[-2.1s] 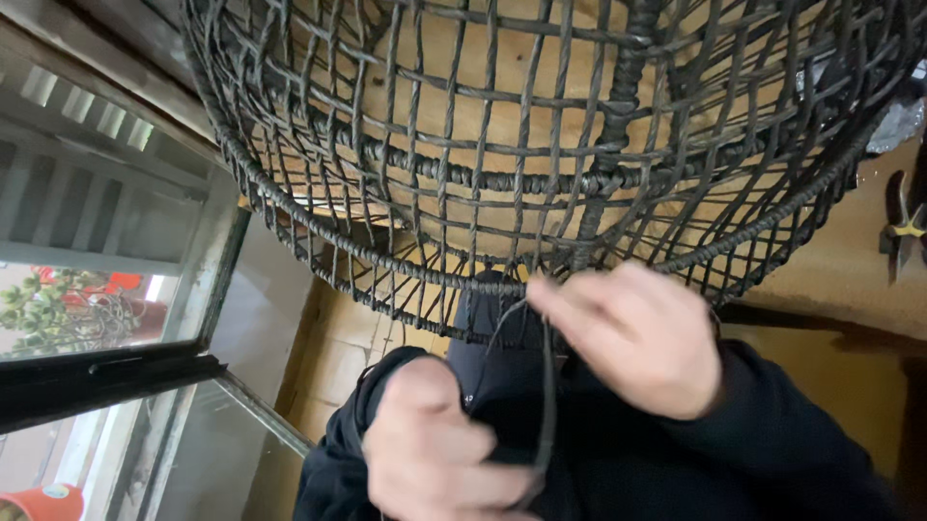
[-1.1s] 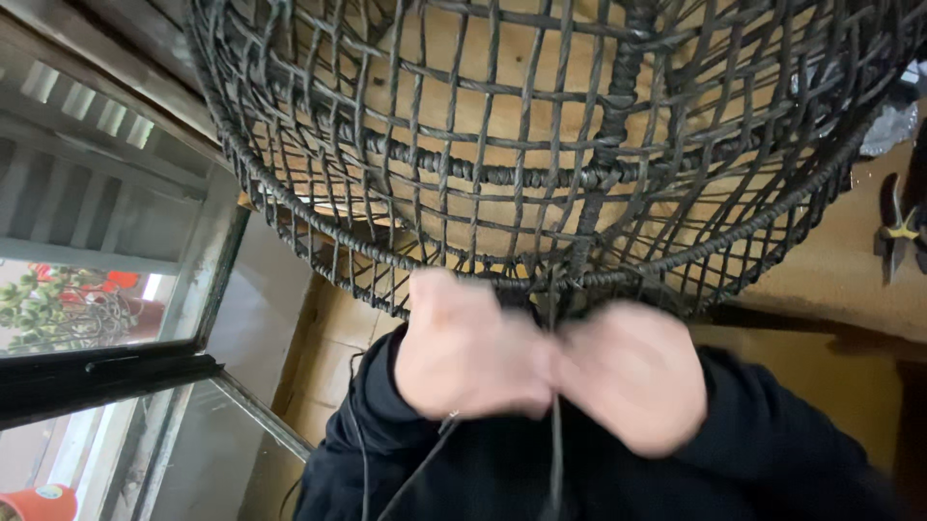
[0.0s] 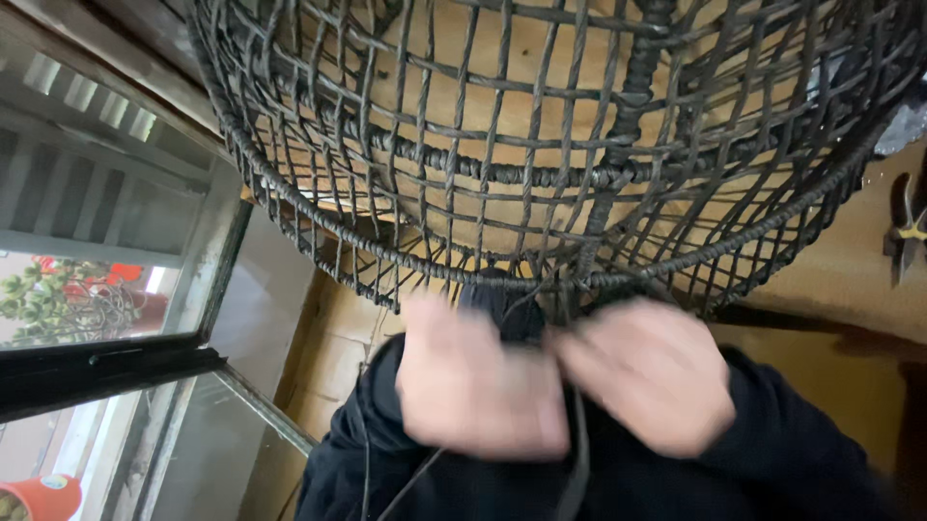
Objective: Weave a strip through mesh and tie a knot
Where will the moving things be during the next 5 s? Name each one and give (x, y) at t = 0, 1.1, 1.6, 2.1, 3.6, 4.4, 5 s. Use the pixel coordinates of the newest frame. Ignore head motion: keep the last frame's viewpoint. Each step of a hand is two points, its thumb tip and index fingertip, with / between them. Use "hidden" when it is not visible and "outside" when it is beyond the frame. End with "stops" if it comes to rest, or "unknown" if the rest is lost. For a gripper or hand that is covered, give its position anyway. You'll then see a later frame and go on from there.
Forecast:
long dark weaving strip: (578, 412) (554, 386) (565, 397) (559, 397) (560, 377) (580, 366) (552, 394)
left hand: (510, 382)/(514, 413) (536, 414)/(507, 452) (530, 504)/(553, 519) (514, 489)/(565, 503) (529, 453)/(578, 481) (556, 311)/(600, 293) (581, 336)/(594, 304)
right hand: (568, 389)/(552, 371) (588, 369)/(564, 343) (565, 325)/(547, 297) (589, 350)/(547, 317) (577, 308)/(544, 288) (590, 391)/(568, 389) (548, 458)/(548, 468)

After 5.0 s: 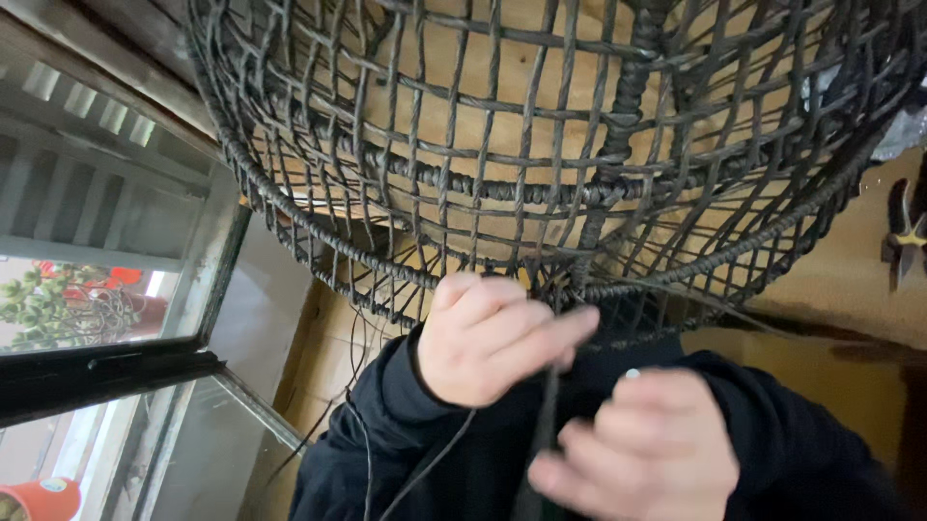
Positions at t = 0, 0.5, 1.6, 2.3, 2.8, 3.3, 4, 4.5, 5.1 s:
long dark weaving strip: (549, 405) (561, 399) (564, 454) (592, 340) (534, 426) (551, 370) (578, 355) (489, 385) (617, 287)
left hand: (577, 348)/(591, 316) (561, 320)/(588, 301) (524, 404)/(516, 378) (587, 431)/(582, 371) (507, 352)/(488, 347) (541, 325)/(500, 355) (562, 273)/(553, 272) (529, 320)/(540, 307) (619, 430)/(615, 390)
right hand: (545, 469)/(545, 479) (568, 442)/(542, 452) (569, 420)/(565, 412) (599, 366)/(594, 357) (634, 264)/(634, 263) (614, 254)/(619, 261) (637, 225)/(634, 256) (616, 253)/(621, 261) (626, 307)/(564, 283)

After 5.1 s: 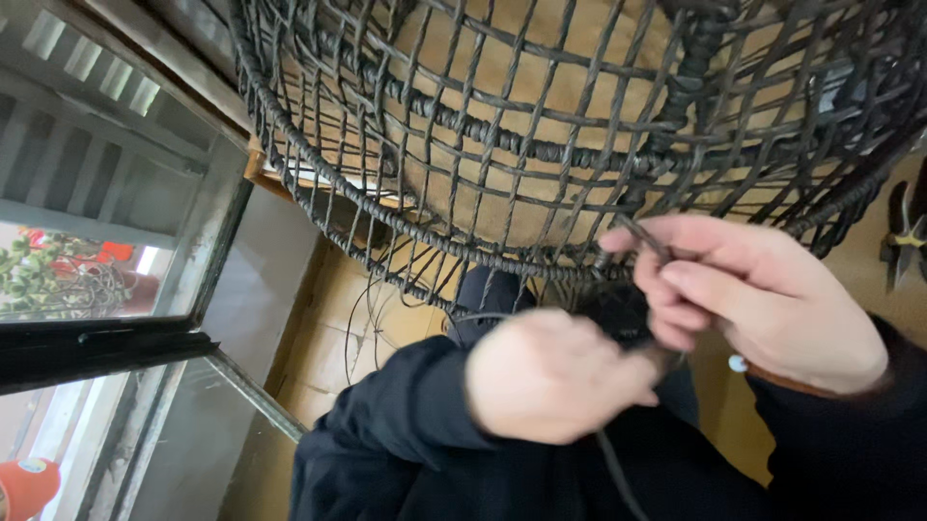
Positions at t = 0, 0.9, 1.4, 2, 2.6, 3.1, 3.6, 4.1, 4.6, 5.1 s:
dark woven mesh basket: (579, 116) (579, 116) (579, 119) (542, 107) (529, 120) (524, 115) (524, 113) (516, 105) (531, 114) (556, 115)
long dark weaving strip: (659, 258) (702, 243) (651, 243) (595, 209) (557, 227) (543, 228) (543, 248) (531, 250) (583, 227) (592, 224)
left hand: (657, 401)/(651, 363) (616, 203)/(653, 202) (613, 279)/(582, 257) (522, 270)/(497, 234) (463, 202)/(453, 205) (444, 196)/(431, 185) (440, 206)/(424, 216) (421, 161)/(417, 160) (445, 208)/(389, 162) (461, 209)/(400, 194)
right hand: (668, 278)/(603, 253) (664, 260)/(635, 251) (659, 280)/(601, 238) (622, 247)/(564, 229) (617, 272)/(572, 237) (603, 274)/(572, 247) (612, 284)/(609, 302) (622, 289)/(628, 306) (623, 281)/(594, 247) (625, 260)/(573, 241)

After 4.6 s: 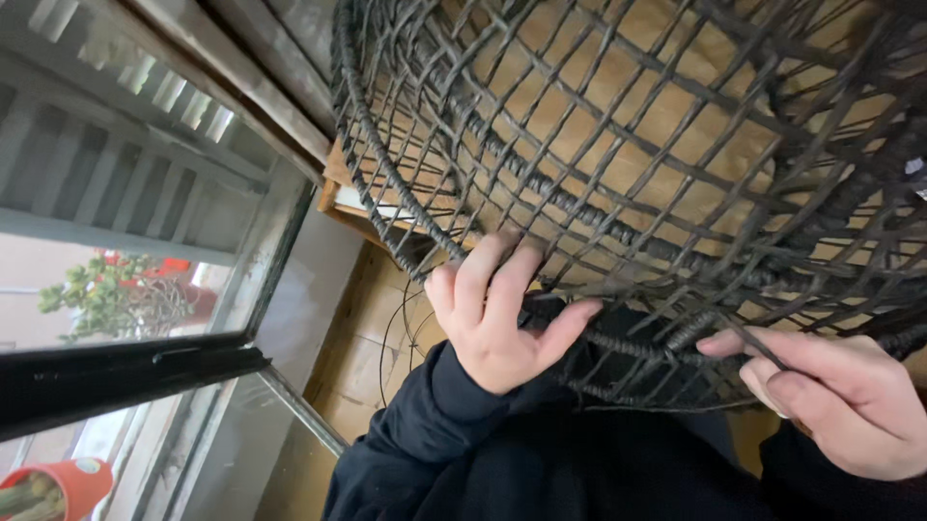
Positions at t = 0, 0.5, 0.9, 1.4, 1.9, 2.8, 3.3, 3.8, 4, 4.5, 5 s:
dark woven mesh basket: (634, 177) (661, 177) (680, 182) (680, 182) (680, 182) (686, 185) (702, 187) (689, 186) (699, 180) (672, 162) (653, 180)
long dark weaving strip: (739, 333) (762, 341) (786, 415) (797, 460) (816, 456) (817, 352) (857, 337) (833, 349) (887, 359) (828, 368) (752, 338)
left hand: (601, 311)/(537, 256) (607, 305)/(555, 294) (697, 436)/(677, 397) (764, 484)/(718, 459) (835, 502)/(823, 429) (745, 360)/(718, 344) (881, 382)/(833, 401) (847, 356)/(821, 356) (818, 372)/(793, 373) (688, 348)/(683, 363) (755, 357)/(729, 378)
right hand: (761, 378)/(721, 333) (793, 377)/(722, 343) (784, 427)/(751, 349) (866, 501)/(839, 471) (829, 480)/(815, 452) (830, 371)/(833, 354) (858, 395)/(861, 319) (833, 346)/(834, 336) outside (871, 398)/(871, 385) (774, 354)/(760, 327)

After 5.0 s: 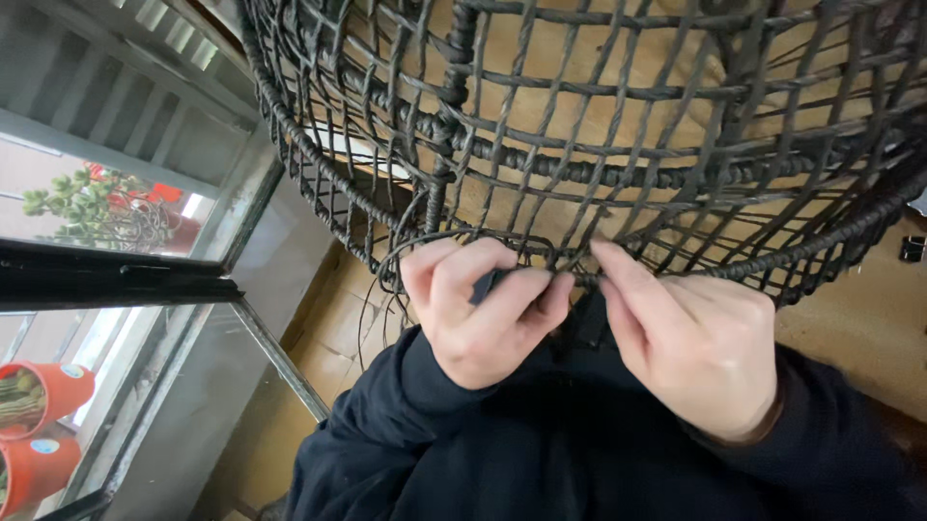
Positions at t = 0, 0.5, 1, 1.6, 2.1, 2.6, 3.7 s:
dark woven mesh basket: (579, 127) (576, 106) (609, 118) (633, 109) (667, 116) (669, 105) (658, 80)
long dark weaving strip: (582, 258) (607, 264) (637, 251) (730, 301) (751, 244) (815, 260) (863, 240)
left hand: (567, 268)/(544, 289) (577, 282)/(524, 237) (620, 262)/(600, 292) (649, 272)/(625, 258) (719, 277)/(684, 303) (665, 300)/(667, 293) (644, 283)/(636, 254)
right hand: (615, 283)/(601, 252) (629, 284)/(628, 259) (682, 266)/(664, 250) (788, 321)/(769, 308) (763, 267)/(751, 250) (886, 284)/(862, 262) (889, 263)/(877, 251)

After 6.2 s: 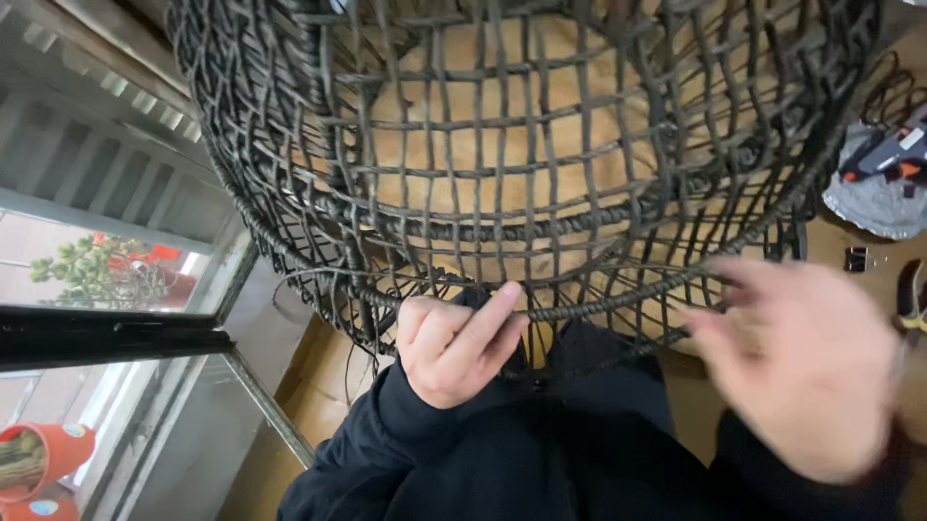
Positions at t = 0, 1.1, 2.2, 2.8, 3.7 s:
dark woven mesh basket: (507, 166) (511, 176) (517, 176) (513, 176) (547, 168)
long dark weaving strip: (681, 271) (716, 288) (672, 278) (819, 344) (645, 321)
left hand: (519, 316)/(508, 298) (521, 319)/(512, 301) (518, 317)/(512, 302) (518, 318)/(509, 301) (729, 413)/(703, 372)
right hand: (712, 306)/(726, 273) (716, 301)/(727, 295) (681, 288)/(666, 292) (602, 305)/(642, 273) (669, 325)/(645, 292)

